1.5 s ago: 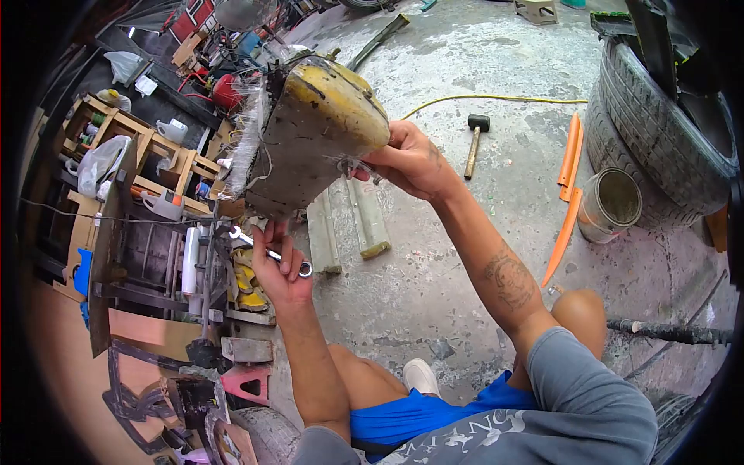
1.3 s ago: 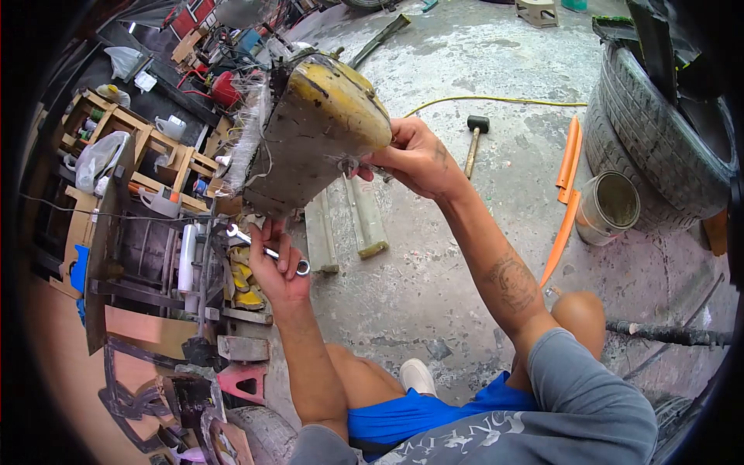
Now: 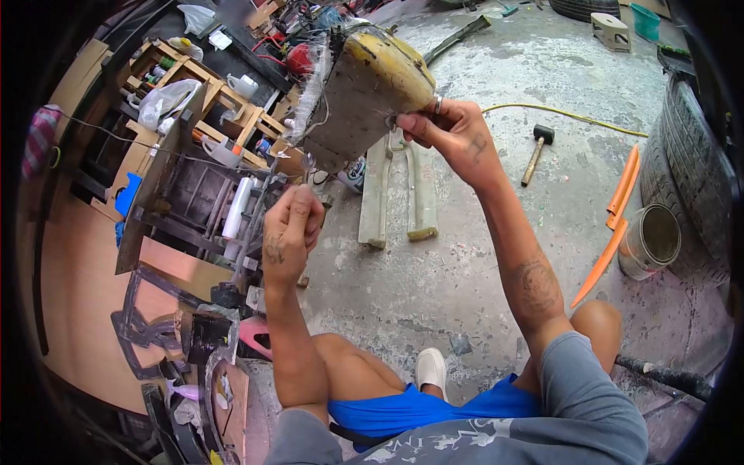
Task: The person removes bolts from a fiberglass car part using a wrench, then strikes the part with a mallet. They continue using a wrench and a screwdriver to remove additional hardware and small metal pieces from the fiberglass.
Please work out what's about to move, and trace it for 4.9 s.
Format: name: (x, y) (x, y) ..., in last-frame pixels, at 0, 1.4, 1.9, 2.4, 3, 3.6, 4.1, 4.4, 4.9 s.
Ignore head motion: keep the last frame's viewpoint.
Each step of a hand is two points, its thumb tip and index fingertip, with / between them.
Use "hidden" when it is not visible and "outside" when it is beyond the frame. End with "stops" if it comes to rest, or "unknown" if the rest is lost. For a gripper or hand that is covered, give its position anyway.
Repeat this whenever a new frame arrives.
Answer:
gray and yellow fiberglass car part: (360, 98) (372, 103) (372, 101) (365, 105) (361, 108) (365, 106) (375, 96) stops
large silver ratchet wrench: (312, 186) (347, 107) (376, 179) (424, 178) (383, 186) (375, 180) (347, 129) (354, 106) (341, 153)
left hand: (299, 183)/(320, 209) (307, 80)/(293, 78) (367, 200)/(372, 214) (438, 188)/(453, 195) (379, 188)/(394, 198) (374, 185)/(382, 206) (351, 135)/(334, 126) (362, 105)/(329, 79) (353, 140)/(320, 136)
right hand: (404, 119)/(398, 115) (405, 148)/(406, 127) (420, 107)/(418, 127) (410, 114)/(409, 132) (403, 119)/(406, 140) (408, 117)/(413, 139) (412, 111)/(411, 128) (416, 109)/(410, 128) (408, 139)/(405, 129)

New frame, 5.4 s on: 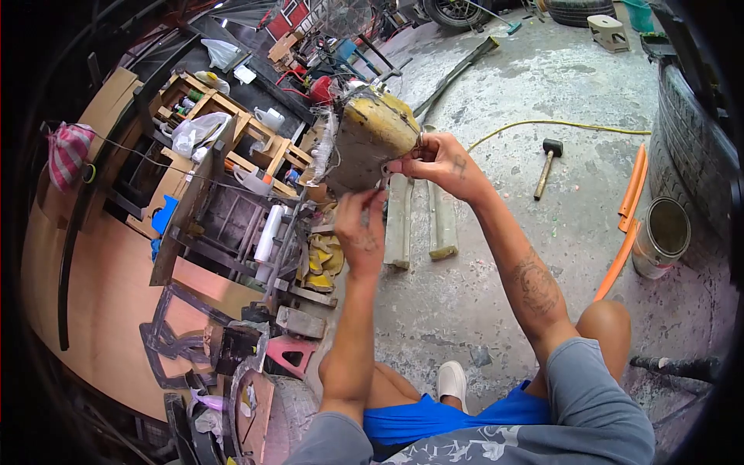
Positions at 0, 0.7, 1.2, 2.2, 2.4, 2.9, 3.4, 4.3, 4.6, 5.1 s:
gray and yellow fiberglass car part: (365, 139) (367, 138) (370, 138) (365, 138) (365, 140) (366, 137) (366, 139) (367, 142) (370, 140) (394, 138)
large silver ratchet wrench: (374, 193) (367, 198) (352, 165) (385, 191) (380, 188) (392, 194) (379, 201) (337, 147) (340, 136) (380, 128)
left hand: (381, 193)/(376, 191) (369, 204)/(374, 202) (344, 165)/(342, 160) (387, 174)/(376, 171) (387, 180)/(378, 187) (397, 182)/(384, 181) (379, 192)/(374, 202) (333, 141)/(340, 135) (346, 131)/(350, 130) (384, 137)/(386, 137)
right hand: (397, 167)/(398, 162) (401, 146)/(407, 163) (398, 145)/(405, 162) (387, 153)/(396, 169) (387, 152)/(398, 172) (392, 148)/(401, 166) (394, 145)/(403, 168) (392, 187)/(385, 164) (394, 182)/(388, 164) (395, 180)/(391, 164)

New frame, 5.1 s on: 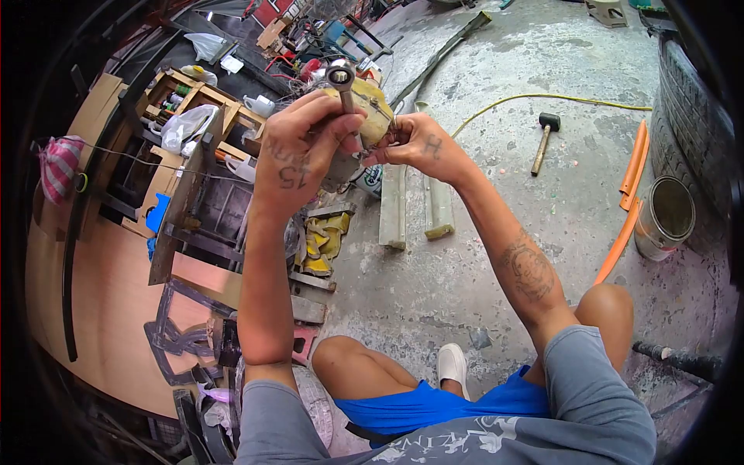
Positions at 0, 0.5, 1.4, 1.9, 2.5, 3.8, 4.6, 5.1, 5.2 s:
gray and yellow fiberglass car part: (369, 116) (345, 118) (344, 119) (338, 134) (348, 118) (337, 125) (338, 129) (324, 135) (330, 133)
large silver ratchet wrench: (348, 107) (348, 183) (345, 180) (401, 194) (331, 198) (334, 185) (324, 181) (356, 171) (355, 182)
small dark steel wrench: hidden hidden (396, 144) (386, 157) (397, 144) (388, 154) (390, 157) (379, 159) (381, 159)
left hand: (352, 116)/(356, 116) (315, 191)/(322, 177) (330, 189)/(330, 190) (416, 200)/(415, 195) (330, 204)/(334, 197) (357, 169)/(352, 179) (344, 183)/(340, 199) (356, 167)/(353, 173) (360, 163)/(356, 171)
right hand: (372, 161)/(368, 144) (382, 147)/(376, 139) (382, 120)/(391, 141) (369, 142)/(379, 155) (382, 121)/(391, 140) (368, 137)/(372, 146) (367, 141)/(377, 153) stops

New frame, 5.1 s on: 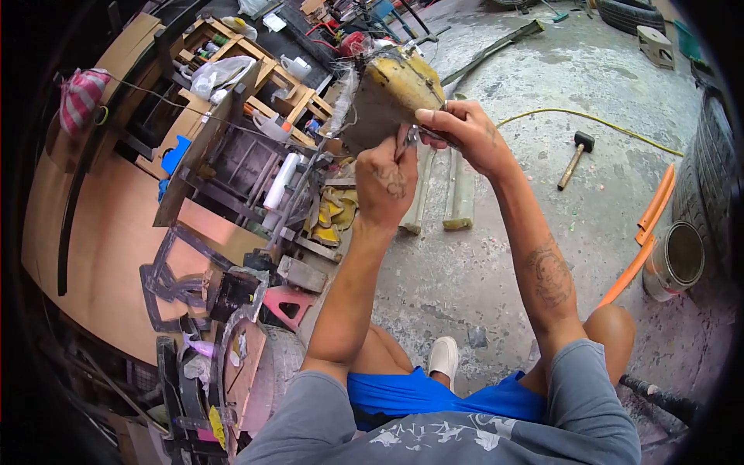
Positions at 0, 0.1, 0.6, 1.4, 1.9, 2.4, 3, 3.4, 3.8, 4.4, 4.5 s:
gray and yellow fiberglass car part: (384, 99) (390, 97) (387, 100) (388, 98) (387, 100) (393, 97) (398, 89) (400, 89) (410, 89) (442, 91) (449, 91)
large silver ratchet wrench: (407, 142) (406, 152) (405, 153) (407, 157) (412, 151) (410, 155) (429, 149) (427, 157) (410, 163) (393, 169) (397, 167)
small dark steel wrench: (435, 135) (436, 135) (431, 140) (433, 140) (434, 140) (441, 132) (451, 127) (452, 127) (471, 118) (519, 133) (527, 135)
left hand: (408, 138)/(403, 144) (415, 135)/(408, 141) (405, 138)/(401, 146) (409, 135)/(404, 141) (406, 136)/(402, 149) (414, 136)/(407, 142) (428, 134)/(412, 134) (436, 138)/(415, 138) (372, 163)/(380, 180) (394, 138)/(400, 139) (399, 136)/(404, 136)
right hand: (421, 113)/(425, 130) (424, 113)/(428, 130) (418, 119)/(421, 136) (418, 119)/(427, 136) (419, 119)/(426, 137) (427, 109)/(432, 129) (439, 100)/(444, 125) (442, 99)/(445, 123) (466, 88)/(463, 109) (545, 77)/(518, 83) (566, 89)/(532, 84)

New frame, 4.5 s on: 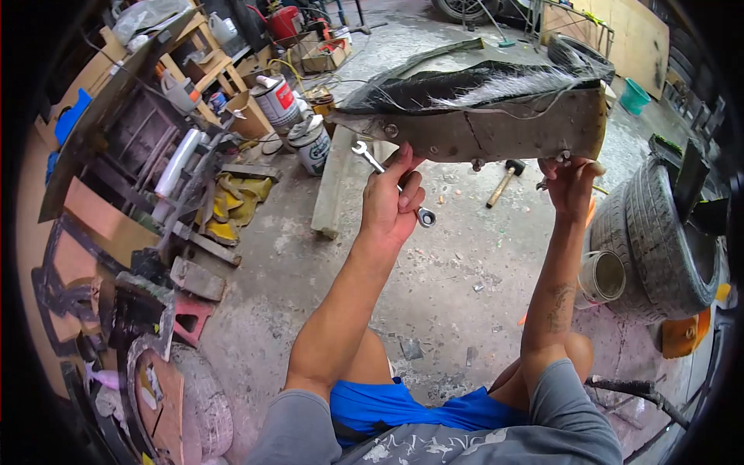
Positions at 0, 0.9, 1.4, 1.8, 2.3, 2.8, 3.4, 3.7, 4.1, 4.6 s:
gray and yellow fiberglass car part: (488, 115) (505, 121) (499, 123) (505, 120) (547, 137) (562, 140) (564, 127) (563, 123) (565, 133) (556, 126)
large silver ratchet wrench: (393, 184) (437, 176) (439, 177) (434, 160) (412, 172) (444, 129) (465, 174) (459, 164) (453, 119) (466, 194)
small dark steel wrench: (543, 183) hidden hidden hidden (468, 192) (476, 196) (480, 189) (480, 190) (482, 193) (476, 190)
left hand: (406, 146)/(411, 147) (467, 151)/(483, 167) (474, 155)/(481, 173) (462, 133)/(473, 174) (417, 176)/(417, 173) (448, 126)/(433, 123) (468, 165)/(458, 194) (468, 165)/(463, 188) (460, 123)/(445, 118) (477, 171)/(469, 197)
right hand: (595, 158)/(565, 140) (468, 148)/(451, 144) (508, 165)/(472, 148) (486, 133)/(476, 127) (498, 148)/(487, 140) (487, 165)/(479, 157) (490, 156)/(478, 154) (487, 157)/(478, 150) (481, 158)/(476, 154) (481, 162)/(473, 149)

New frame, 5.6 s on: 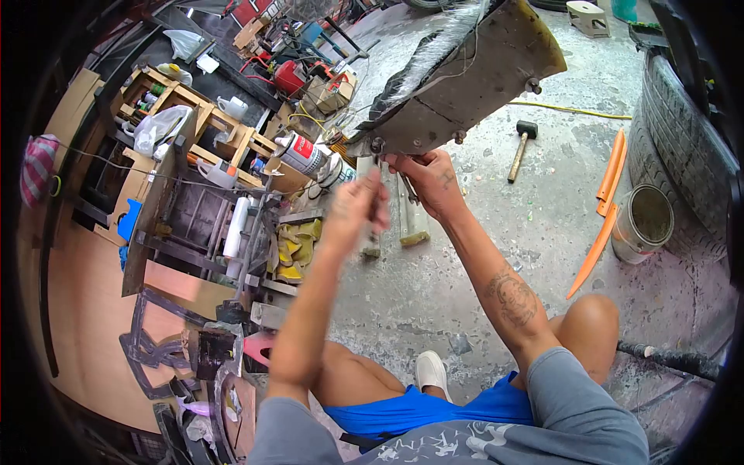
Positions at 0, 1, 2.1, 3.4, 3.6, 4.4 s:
gray and yellow fiberglass car part: (464, 84) (462, 86) (455, 84) (460, 110) (461, 115) (418, 129)
large silver ratchet wrench: (377, 186) (350, 156) (345, 162) hidden hidden (325, 210)
small dark steel wrench: (408, 186) (406, 189) (404, 190) (402, 195) (402, 196) (393, 203)
left hand: (380, 172)/(387, 196) (378, 142)/(362, 152) (372, 152)/(359, 157) unknown

